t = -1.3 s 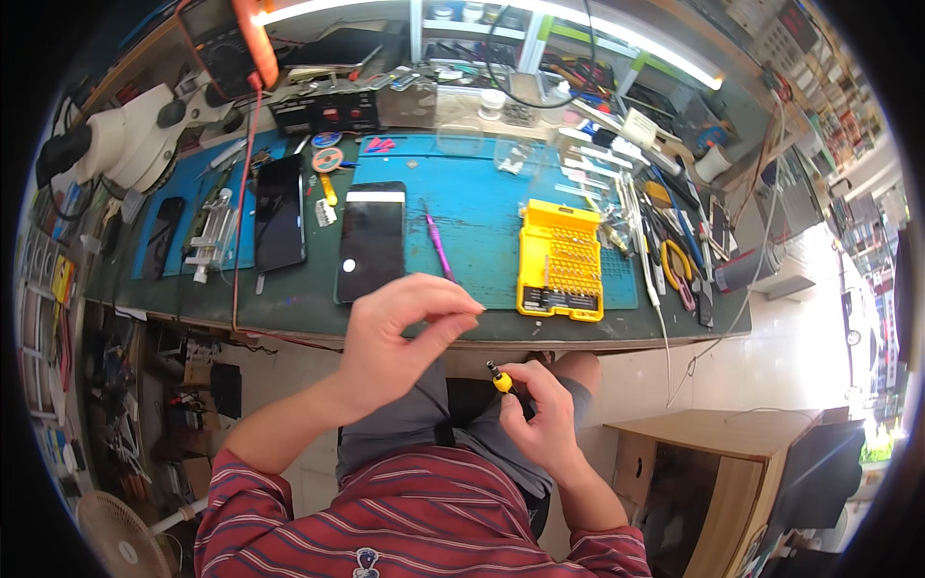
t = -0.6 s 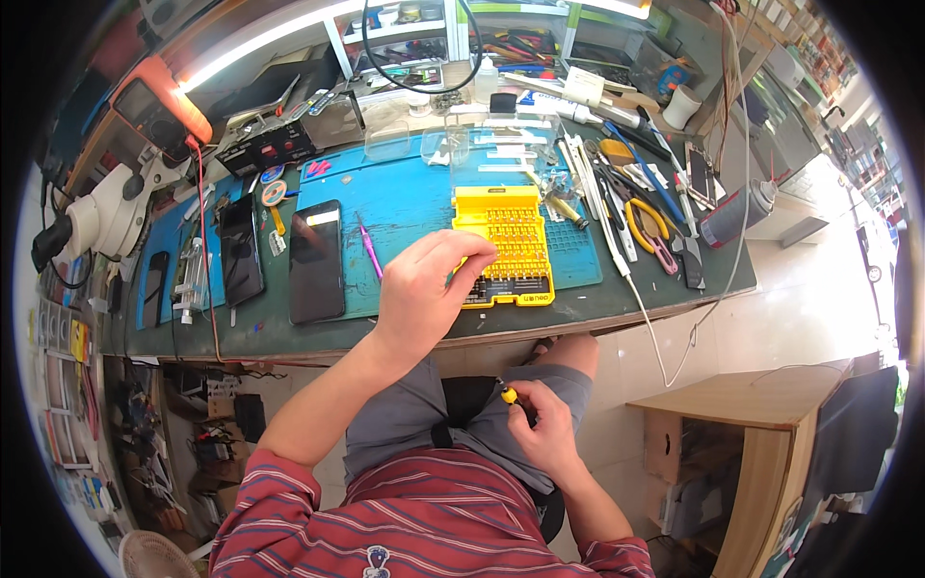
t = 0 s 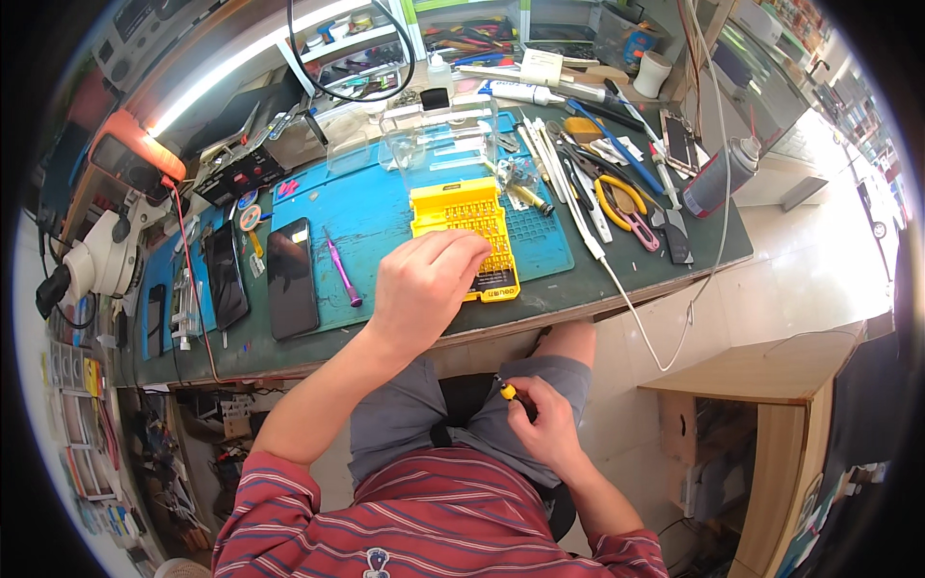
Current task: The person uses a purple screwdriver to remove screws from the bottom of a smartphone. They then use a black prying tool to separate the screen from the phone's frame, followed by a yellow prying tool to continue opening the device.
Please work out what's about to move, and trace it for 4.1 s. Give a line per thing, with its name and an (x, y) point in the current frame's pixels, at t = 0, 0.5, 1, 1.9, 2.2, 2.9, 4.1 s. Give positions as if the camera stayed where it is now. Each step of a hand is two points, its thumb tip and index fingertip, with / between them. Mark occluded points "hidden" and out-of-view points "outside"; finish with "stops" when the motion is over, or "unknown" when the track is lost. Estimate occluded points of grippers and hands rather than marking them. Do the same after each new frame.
yellow and black screwdriver handle: (515, 396) (513, 401) (524, 406) (531, 406) (532, 406) (537, 408) (395, 229)
left hand: (480, 254)/(480, 247) (478, 261)/(480, 253) (478, 254)/(478, 249) (478, 252)/(474, 247) (468, 265)/(475, 257) (485, 252)/(478, 244) (396, 160)/(384, 124)
right hand: (515, 403)/(511, 385) (512, 408)/(509, 389) (524, 411)/(521, 393) (528, 411)/(526, 393) (530, 412)/(528, 394) (533, 412)/(532, 395) (461, 223)/(452, 200)

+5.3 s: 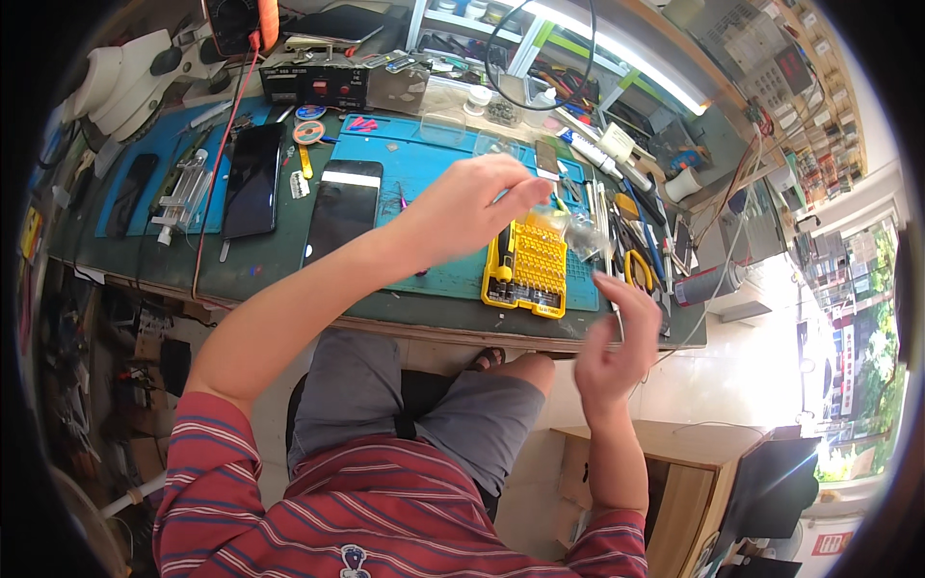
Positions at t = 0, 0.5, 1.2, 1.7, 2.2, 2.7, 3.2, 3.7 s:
yellow screwdriver bit case with clear lid: (526, 266) (532, 260) (563, 245) (476, 433) (399, 463) (327, 356) hidden hidden
yellow and black screwdriver handle: (504, 256) (504, 256) hidden hidden hidden (298, 348) hidden hidden
purple screwdriver: (405, 210) (405, 210) (405, 210) (405, 210) (405, 210) (405, 210) (405, 210) (444, 193)
left hand: (538, 196)/(539, 187) (486, 317)/(530, 282) (515, 263)/(577, 239) (443, 446)/(481, 422) (378, 471)/(405, 465) (310, 419)/(324, 418) (275, 320)/(263, 291) (383, 242)/(339, 155)
right hand: (602, 315)/(600, 280) (561, 331)/(556, 289) (576, 280)/(604, 243) (481, 449)/(501, 409) (415, 471)/(423, 441) (358, 377)/(364, 355) (343, 356)/(350, 337) (447, 219)/(452, 194)

